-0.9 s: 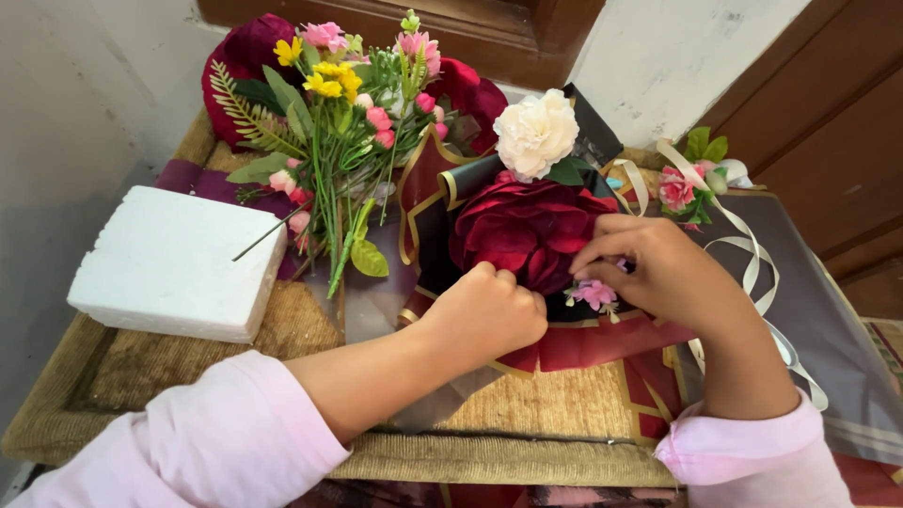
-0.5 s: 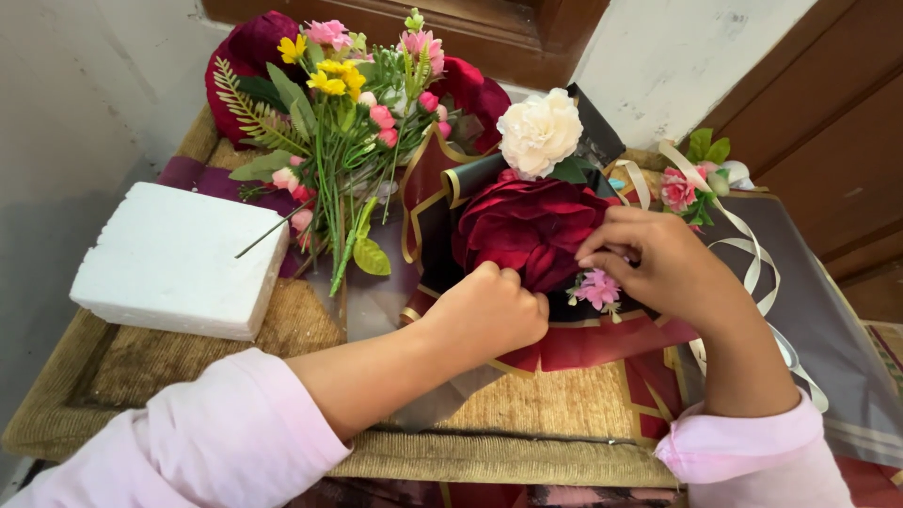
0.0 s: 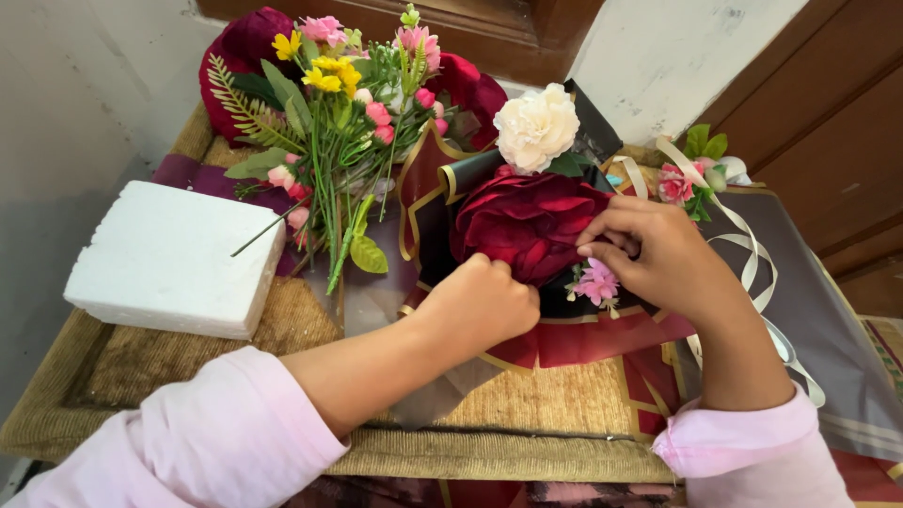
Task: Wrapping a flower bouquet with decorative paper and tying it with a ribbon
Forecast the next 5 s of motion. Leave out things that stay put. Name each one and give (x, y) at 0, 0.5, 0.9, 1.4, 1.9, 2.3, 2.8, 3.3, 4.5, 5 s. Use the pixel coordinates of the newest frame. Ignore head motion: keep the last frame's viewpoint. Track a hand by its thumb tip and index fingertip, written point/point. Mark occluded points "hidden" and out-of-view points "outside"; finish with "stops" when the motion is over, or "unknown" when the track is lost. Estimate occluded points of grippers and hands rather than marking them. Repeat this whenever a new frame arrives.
paper-wrapped bouquet with large red flower: (526, 229) (527, 230) (523, 228) (511, 206) (506, 206) (509, 208) (516, 215) (517, 221) (522, 230) (518, 228)
left hand: (507, 294)/(509, 305) (514, 292)/(513, 303) (526, 294)/(522, 301) (509, 264)/(506, 251) (507, 251)/(497, 245) (499, 247)/(500, 247) (503, 258)/(494, 275) (525, 278)/(507, 281) (489, 245)/(480, 213) (470, 220)/(447, 215)
right hand: (592, 253)/(589, 249) (593, 290)/(580, 290) (572, 304)/(574, 296) (557, 270)/(576, 267) (553, 257)/(552, 236) (552, 252)/(556, 245) (584, 243)/(589, 240) (576, 252)/(577, 244) (560, 268)/(561, 261) (530, 275)/(518, 258)

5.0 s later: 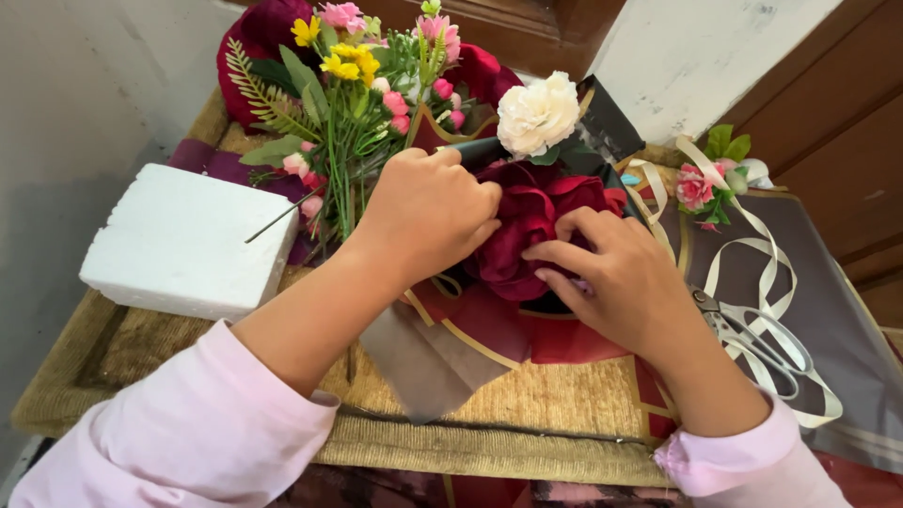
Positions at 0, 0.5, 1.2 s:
left hand: (486, 215)/(464, 208) (471, 214)/(456, 199) (510, 174)/(496, 157)
right hand: (547, 272)/(535, 254) (590, 266)/(574, 259) (621, 216)/(614, 198)

